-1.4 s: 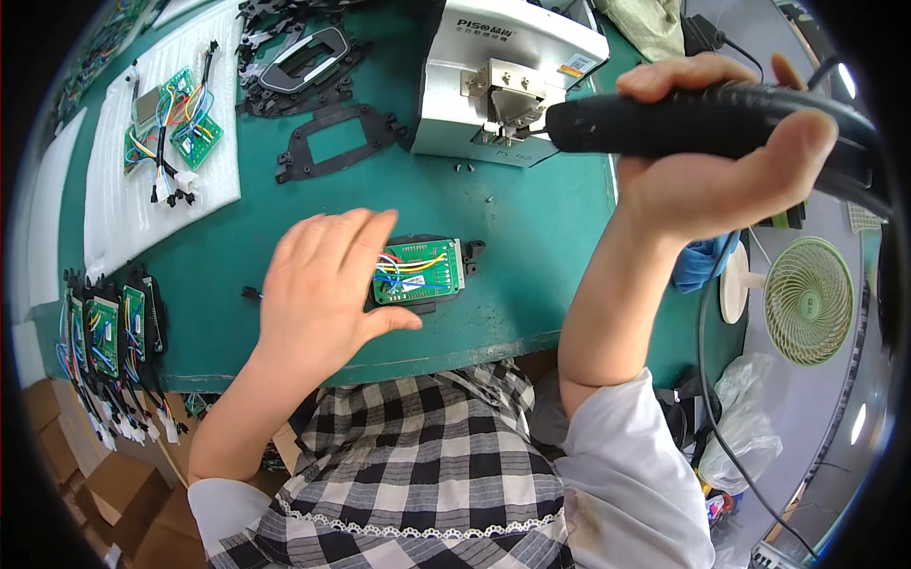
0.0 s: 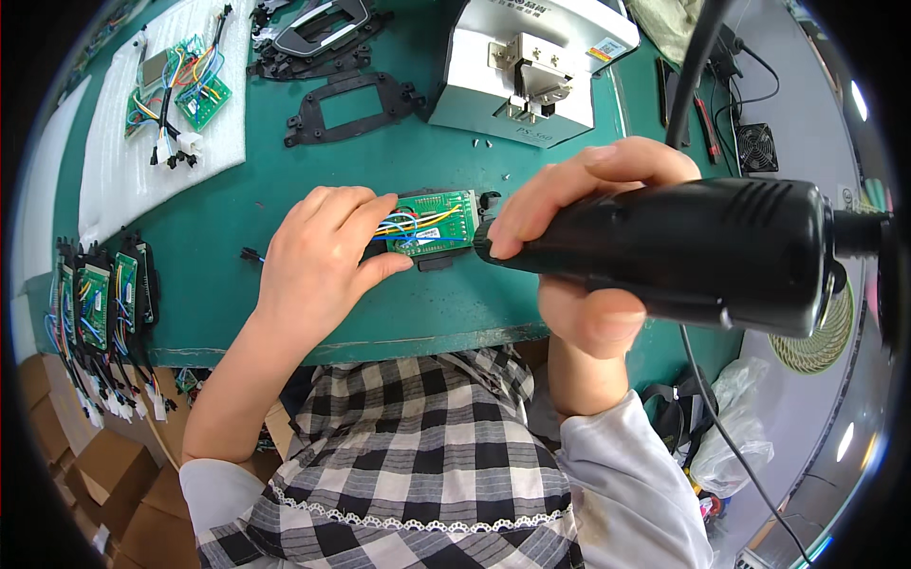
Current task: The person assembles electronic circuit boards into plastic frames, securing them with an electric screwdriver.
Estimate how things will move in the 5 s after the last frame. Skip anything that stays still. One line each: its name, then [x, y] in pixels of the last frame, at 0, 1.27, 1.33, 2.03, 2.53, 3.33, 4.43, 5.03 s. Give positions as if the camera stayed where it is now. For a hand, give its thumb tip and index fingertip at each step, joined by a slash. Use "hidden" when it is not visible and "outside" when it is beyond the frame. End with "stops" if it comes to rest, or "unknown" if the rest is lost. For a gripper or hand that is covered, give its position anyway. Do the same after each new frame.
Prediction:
black electric screwdriver: [669, 249] [507, 22] [495, 24] [722, 61] [612, 131] [494, 127] [605, 136] [664, 170]
green circuit board with wires: [430, 223] [438, 236] [437, 235] [442, 236] [428, 235] [435, 256] [60, 296] [60, 296]
black plastic frame: [438, 228] [441, 248] [440, 247] [448, 241] [438, 248] [442, 266] hidden hidden
black plastic frame: [322, 27] [322, 27] [322, 27] [322, 27] [322, 27] [322, 27] [317, 28] [383, 104]
left hand: [398, 267]/[387, 201] [399, 270]/[395, 232] [401, 266]/[395, 227] [411, 249]/[391, 221] [403, 229]/[396, 211] [394, 231]/[395, 220] [236, 75]/[254, 45] [373, 102]/[381, 85]
right hand: [605, 317]/[597, 127] outside [290, 78]/outside unknown

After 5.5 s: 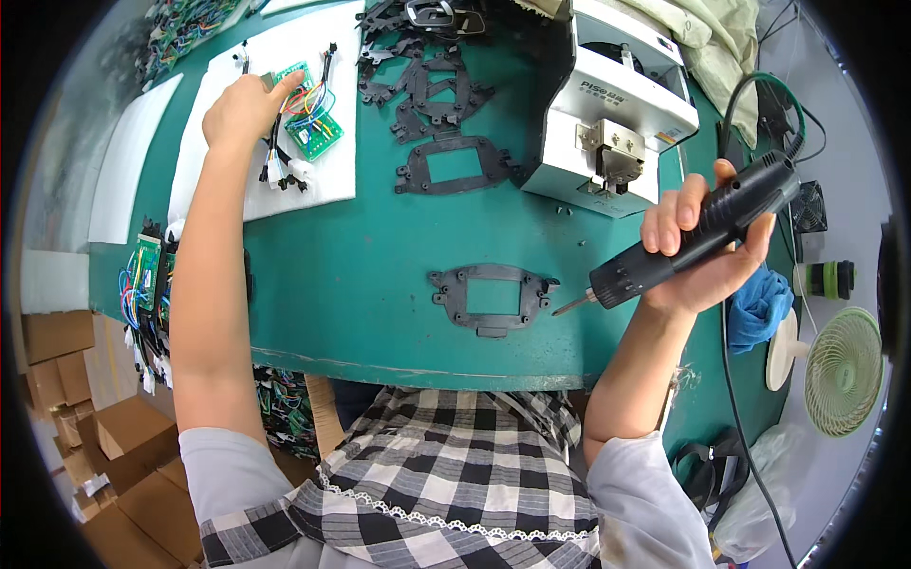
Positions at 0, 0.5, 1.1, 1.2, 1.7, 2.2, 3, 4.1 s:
black electric screwdriver: [695, 232] [782, 220] [748, 172] [736, 204] [696, 234] [688, 230] [753, 211] [679, 295]
green circuit board with wires: [292, 85] [286, 55] [350, 141] [353, 137] [493, 297] [490, 298] [492, 293] [497, 281]
left hand: [301, 84]/[263, 107] [269, 72]/[252, 82] [332, 170]/[305, 139] [336, 170]/[308, 139] [462, 321]/[465, 275] [458, 320]/[462, 276] [464, 323]/[462, 273] [465, 316]/[456, 273]
right hand: [770, 217]/[723, 155] [849, 240]/[807, 144] [810, 170]/[754, 88] [811, 206]/[751, 112] [753, 242]/[703, 150] [702, 247]/[677, 145] [821, 218]/[773, 123] [646, 339]/[643, 204]

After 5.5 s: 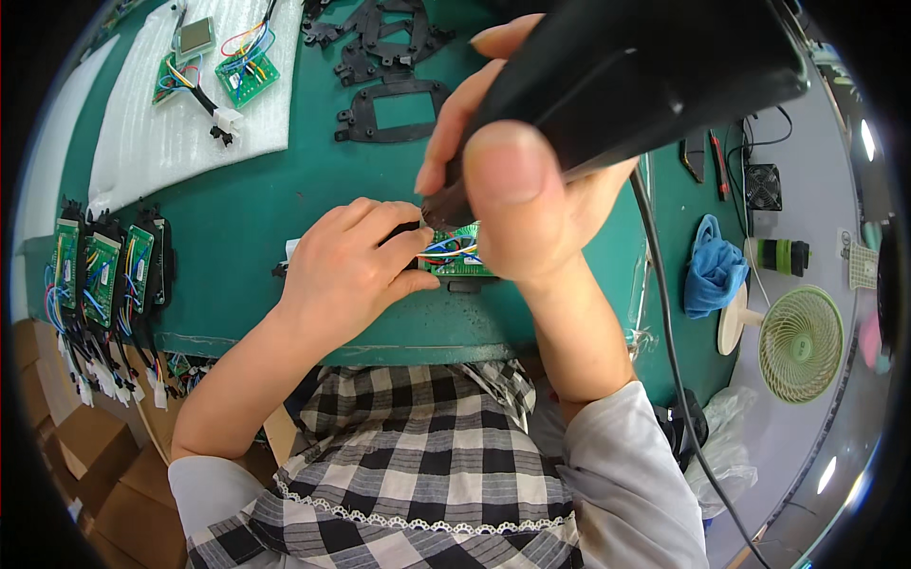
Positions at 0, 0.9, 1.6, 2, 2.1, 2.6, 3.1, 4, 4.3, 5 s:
black electric screwdriver: [612, 92] [761, 146] [632, 220] [645, 209] [678, 209] [689, 200] [678, 199] [701, 216] [691, 210] [742, 207]
green circuit board with wires: [460, 250] [465, 251] [446, 251] [466, 247] [480, 246] hidden hidden [183, 243] stops
black plastic frame: [463, 260] [468, 256] [460, 272] [473, 260] [483, 259] hidden hidden [194, 244] stops
green circuit board with wires: [246, 77] [246, 77] [246, 77] [246, 77] [246, 77] [246, 77] [246, 77] [246, 77] [254, 60] [288, 1]
black plastic frame: hidden hidden hidden hidden hidden hidden [386, 16] [424, 232] [450, 256] [450, 256]
left hand: [423, 280]/[421, 237] [417, 258]/[418, 236] [421, 250]/[420, 234] [435, 262]/[439, 226] [443, 282]/[449, 221] [224, 187]/[203, 136] [360, 36]/[370, 28] [391, 221]/[367, 225] [310, 125]/[307, 94] [273, 57]/[269, 1]
right hand: [482, 163]/[508, 34] [839, 148]/[771, 68] [575, 312]/[546, 93] [755, 227]/[669, 92] [804, 229]/[743, 114] [776, 204]/[728, 131] [755, 199]/[709, 134] [779, 235]/[753, 153] [771, 230]/[741, 148] [820, 236]/[776, 143]

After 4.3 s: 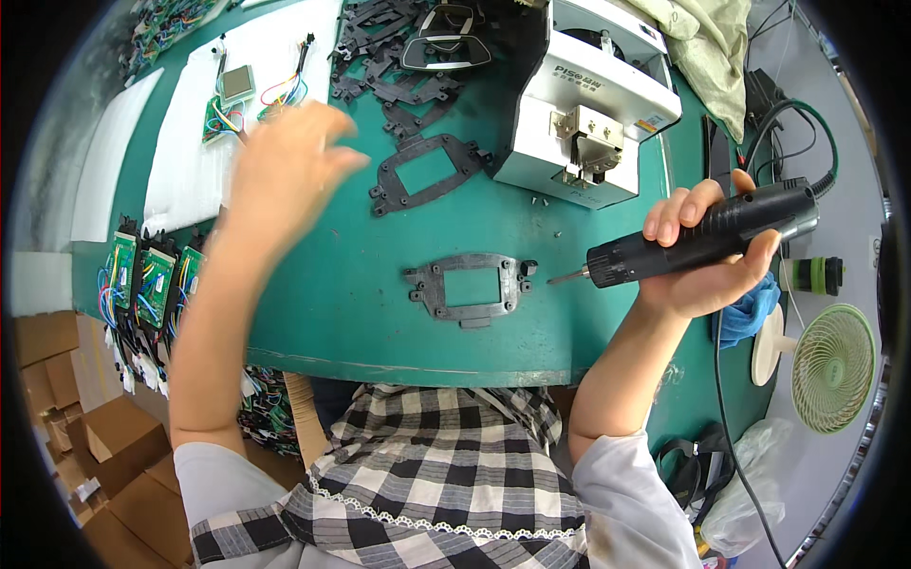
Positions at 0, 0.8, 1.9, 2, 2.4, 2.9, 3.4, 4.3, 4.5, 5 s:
black electric screwdriver: [700, 236] [749, 226] [687, 210] [685, 209] [669, 201] [760, 174] [729, 181] [730, 228] [756, 159] [743, 163]
green circuit board with wires: [295, 108] [314, 59] [481, 285] [481, 285] [478, 285] [484, 284] [487, 274] [489, 278] [496, 283] [496, 282]
black plastic frame: [471, 287] [471, 287] [482, 289] [483, 289] [481, 289] [487, 288] [490, 278] [492, 283] [498, 287] [500, 285]
left hand: [346, 168]/[342, 140] [308, 109]/[299, 58] [447, 315]/[452, 273] [447, 314]/[452, 273] [445, 316]/[449, 272] [453, 318]/[456, 265] [451, 307]/[447, 251] [456, 313]/[446, 267] [459, 316]/[452, 274] [458, 312]/[456, 274]
right hand: [785, 248]/[747, 164] [830, 248]/[782, 152] [716, 216]/[682, 117] [707, 216]/[676, 117] [648, 222]/[628, 122] [862, 203]/[800, 95] [822, 186]/[743, 81] [812, 253]/[754, 130] [847, 161]/[787, 74] [838, 165]/[781, 74]

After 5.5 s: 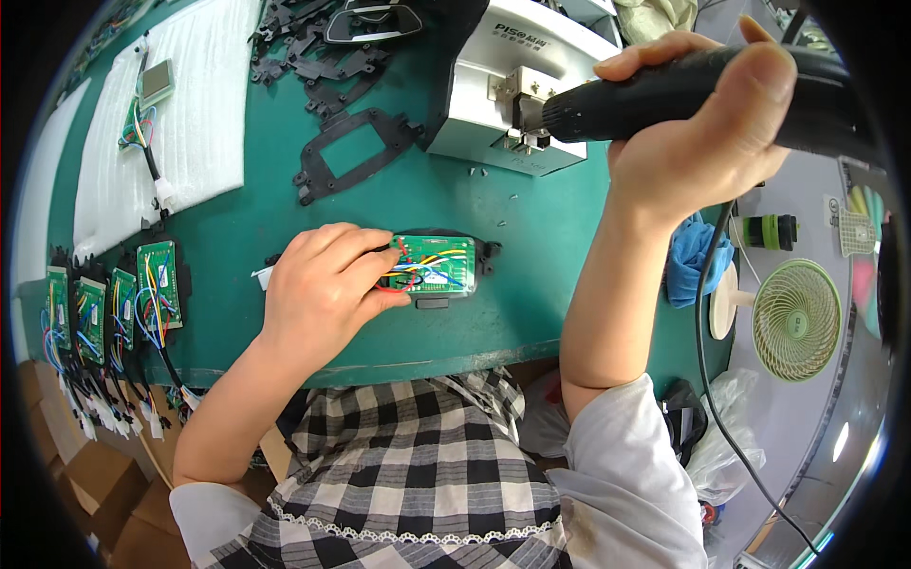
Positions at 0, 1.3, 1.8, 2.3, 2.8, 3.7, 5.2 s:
black electric screwdriver: [697, 95] [539, 98] [724, 107] [598, 196] [568, 223] [642, 171] [639, 193]
green circuit board with wires: [433, 266] [434, 272] [440, 270] [429, 268] [421, 287] [118, 302] [138, 319]
black plastic frame: [437, 269] [436, 280] [442, 275] [432, 278] [433, 300] [123, 301] [142, 315]
left hand: [395, 300]/[389, 260] [403, 298]/[399, 253] [413, 280]/[396, 260] [402, 256]/[396, 242] [397, 259]/[395, 248] [117, 315]/[85, 292] [122, 93]/[149, 58]
right hand: [789, 74]/[730, 13] [456, 155]/[458, 37] [834, 101]/[757, 27] [727, 225]/[580, 59] [580, 231]/[507, 73] [743, 157]/[677, 94] [728, 180]/[670, 119]

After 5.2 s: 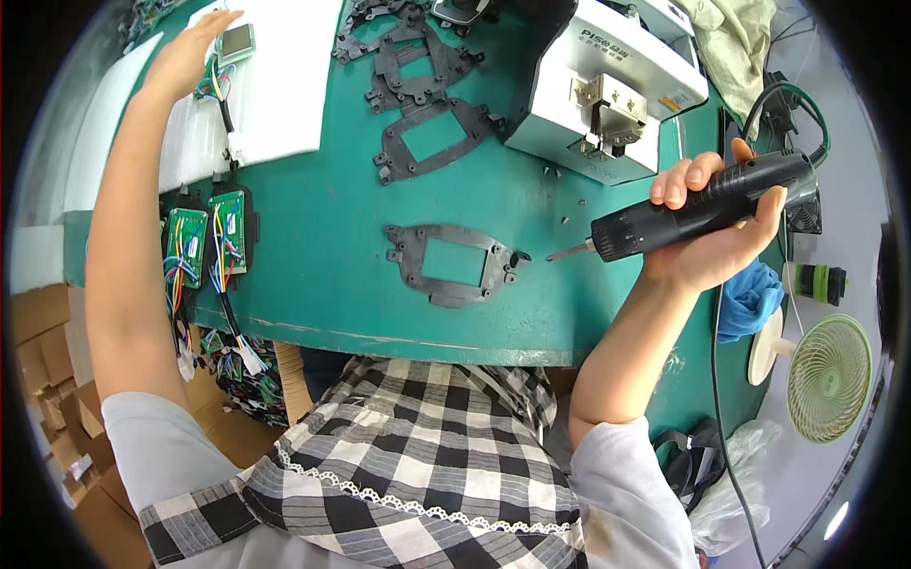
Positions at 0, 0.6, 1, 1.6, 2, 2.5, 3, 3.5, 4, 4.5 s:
black electric screwdriver: [700, 208] [702, 211] [722, 212] [771, 125] [754, 148] [710, 201] [686, 178] [765, 185] [758, 115] [693, 203]
green circuit board with wires: [231, 54] [237, 61] [241, 65] [232, 76] [193, 17] [463, 255] [461, 255] [470, 250] [471, 241] [474, 230]
black plastic frame: [454, 263] [454, 263] [454, 263] [454, 263] [454, 263] [465, 260] [463, 260] [474, 256] [474, 247] [478, 235]
left hand: [202, 45]/[232, 17] [323, 18]/[324, 11] [242, 81]/[211, 80] [225, 90]/[208, 76] [197, 61]/[189, 36] [422, 274]/[443, 243] [420, 275]/[442, 243] [429, 296]/[451, 228] [429, 274]/[426, 227] [435, 268]/[421, 229]
right hand: [784, 206]/[734, 138] [784, 209]/[735, 138] [808, 221]/[761, 142] unknown

